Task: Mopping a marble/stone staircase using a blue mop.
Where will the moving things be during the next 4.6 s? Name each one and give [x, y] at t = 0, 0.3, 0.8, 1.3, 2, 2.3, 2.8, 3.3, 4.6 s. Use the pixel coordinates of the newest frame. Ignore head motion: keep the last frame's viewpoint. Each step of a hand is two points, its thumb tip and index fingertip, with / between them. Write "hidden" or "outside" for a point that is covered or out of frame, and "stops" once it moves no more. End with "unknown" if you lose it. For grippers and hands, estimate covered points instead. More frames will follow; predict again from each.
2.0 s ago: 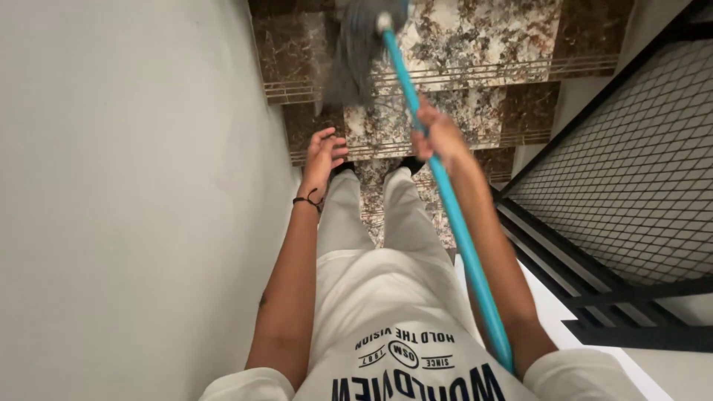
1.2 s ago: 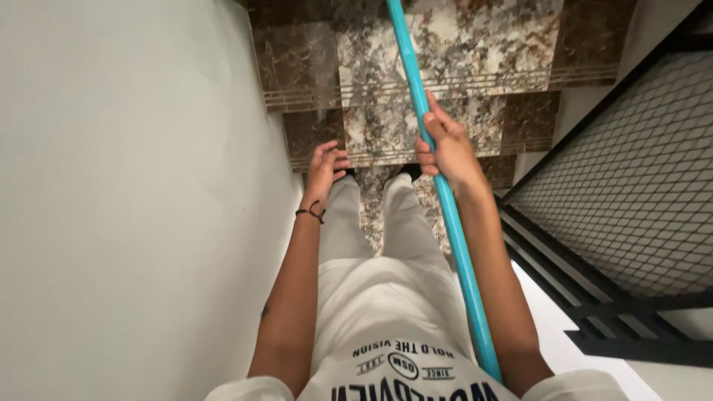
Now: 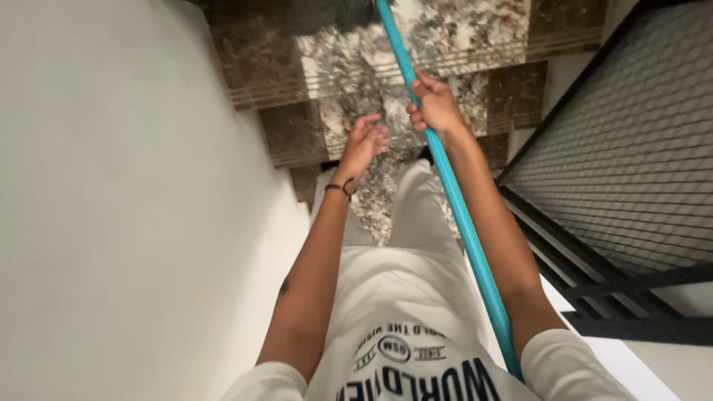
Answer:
blue-handled string mop: [443, 165] [579, 152] [679, 129] outside outside [676, 134] [565, 150] [616, 160] [454, 274]
left hand: [377, 127]/[380, 118] [465, 115]/[465, 107] [523, 106]/[519, 103] [532, 92]/[529, 88] [539, 96]/[535, 95] [521, 111]/[518, 111] [522, 112]/[520, 109] [496, 126]/[494, 127] [397, 180]/[400, 174]
right hand: [416, 82]/[415, 66] [562, 79]/[556, 57] [687, 49]/[673, 31] outside outside [682, 63]/[669, 68] [555, 101]/[544, 101] [608, 104]/[597, 98] [448, 254]/[452, 235]

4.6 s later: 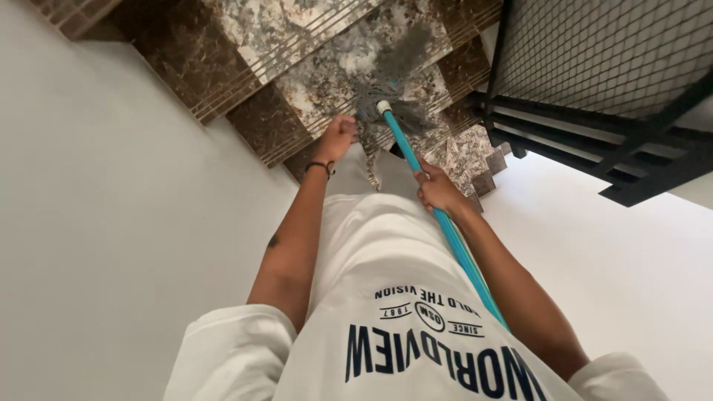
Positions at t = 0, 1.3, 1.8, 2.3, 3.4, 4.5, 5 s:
blue-handled string mop: [429, 192] [406, 155] [416, 150] [420, 151] [385, 152] [391, 163] [465, 135]
left hand: [353, 128]/[355, 122] [339, 72]/[342, 68] [352, 79]/[330, 76] [339, 92]/[336, 84] [348, 142]/[335, 133] [366, 125]/[366, 120] [446, 96]/[449, 94]
right hand: [414, 174]/[415, 155] [393, 157]/[395, 137] [406, 155]/[407, 134] [415, 164]/[413, 143] [373, 146]/[374, 150] [385, 159]/[383, 162] [463, 127]/[454, 129]

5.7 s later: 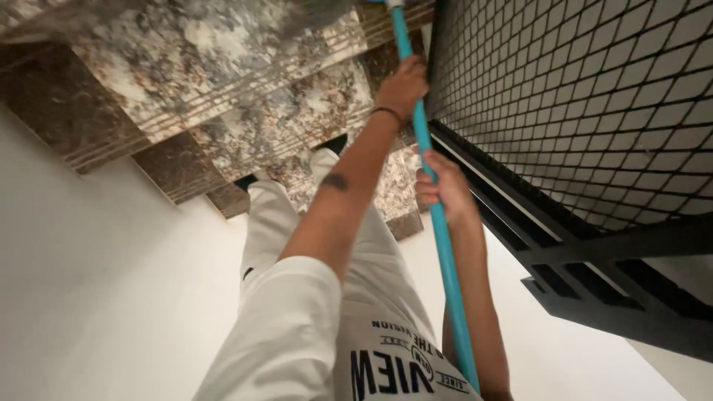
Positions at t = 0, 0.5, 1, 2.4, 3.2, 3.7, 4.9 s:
blue-handled string mop: [429, 165] [298, 195] [394, 194] [316, 231] [314, 205] [340, 185] [256, 222]
left hand: [409, 94]/[415, 94] [279, 152]/[282, 149] [382, 123]/[386, 122] [297, 178]/[300, 178] [295, 162]/[294, 164] [317, 137]/[313, 136] [239, 192]/[245, 192]
right hand: [420, 158]/[410, 157] [301, 205]/[303, 207] [382, 196]/[374, 191] [295, 225]/[298, 231] [295, 205]/[295, 208] [327, 196]/[325, 200] [261, 246]/[260, 248]

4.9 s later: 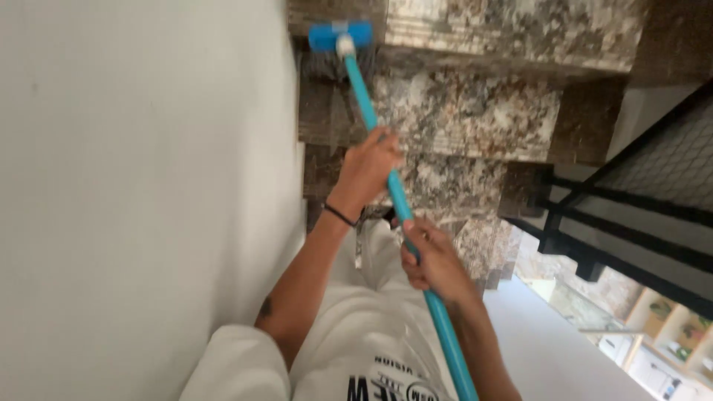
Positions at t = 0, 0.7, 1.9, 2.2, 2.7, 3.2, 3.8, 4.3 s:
blue-handled string mop: [398, 198] [395, 215] [433, 228] [455, 244] [492, 262] [560, 251] [624, 277] [564, 282]
left hand: [385, 163]/[395, 165] [385, 194]/[386, 193] [411, 175]/[433, 159] [403, 209]/[417, 171] [452, 202]/[465, 168] [457, 204]/[457, 174] [421, 228]/[415, 205] [428, 234]/[423, 213]
right hand: [407, 222]/[394, 228] [404, 233]/[391, 237] [424, 187]/[411, 192] [448, 199]/[438, 203] [491, 201]/[485, 206] [560, 192]/[546, 196] [623, 205]/[609, 207] [571, 231]/[555, 236]

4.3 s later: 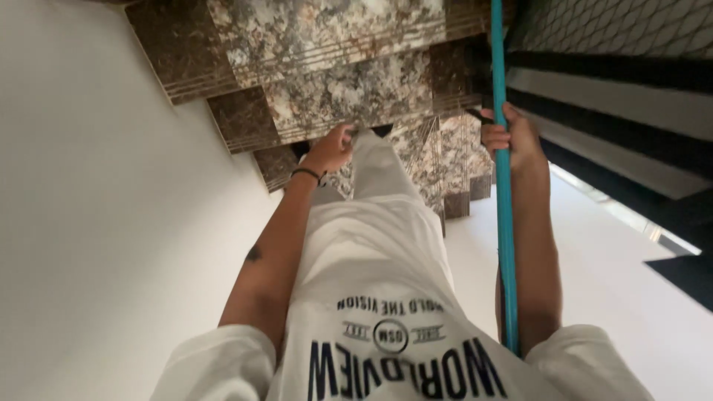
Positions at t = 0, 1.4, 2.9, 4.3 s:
blue-handled string mop: [502, 162] [376, 201] [404, 200] [368, 178]
left hand: [352, 147]/[347, 125] [294, 133]/[295, 121] [331, 141]/[332, 133] [331, 152]/[327, 141]
right hand: [506, 101]/[487, 112] [375, 152]/[362, 166] [404, 160]/[396, 175] [339, 133]/[343, 152]

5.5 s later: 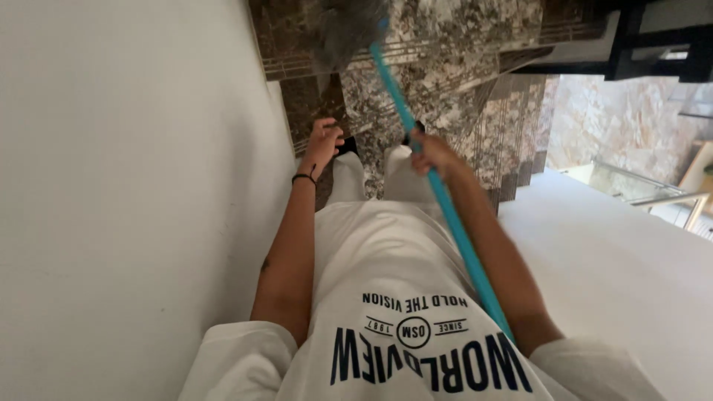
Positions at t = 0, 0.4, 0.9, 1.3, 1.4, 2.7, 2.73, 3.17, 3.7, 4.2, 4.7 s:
blue-handled string mop: [435, 176] [451, 162] [463, 166] [515, 171] [520, 164] [505, 164] [504, 168] [545, 175] [417, 170] [468, 227] [483, 209]
left hand: [339, 131]/[334, 123] [343, 115]/[338, 107] [426, 113]/[418, 93] [470, 110]/[464, 88] [459, 107]/[451, 88] [438, 126]/[428, 113] [435, 128]/[424, 116] [460, 115]/[450, 103] [396, 151]/[386, 122] [391, 170]/[386, 148] [422, 150]/[417, 138]
right hand: [416, 136]/[414, 150] [429, 111]/[424, 127] [445, 121]/[442, 131] [514, 127]/[509, 141] [517, 117]/[513, 132] [500, 118]/[496, 132] [501, 122]/[497, 136] [542, 138]/[539, 151] [421, 170]/[422, 186] [459, 195]/[460, 209] [479, 170]/[476, 187]

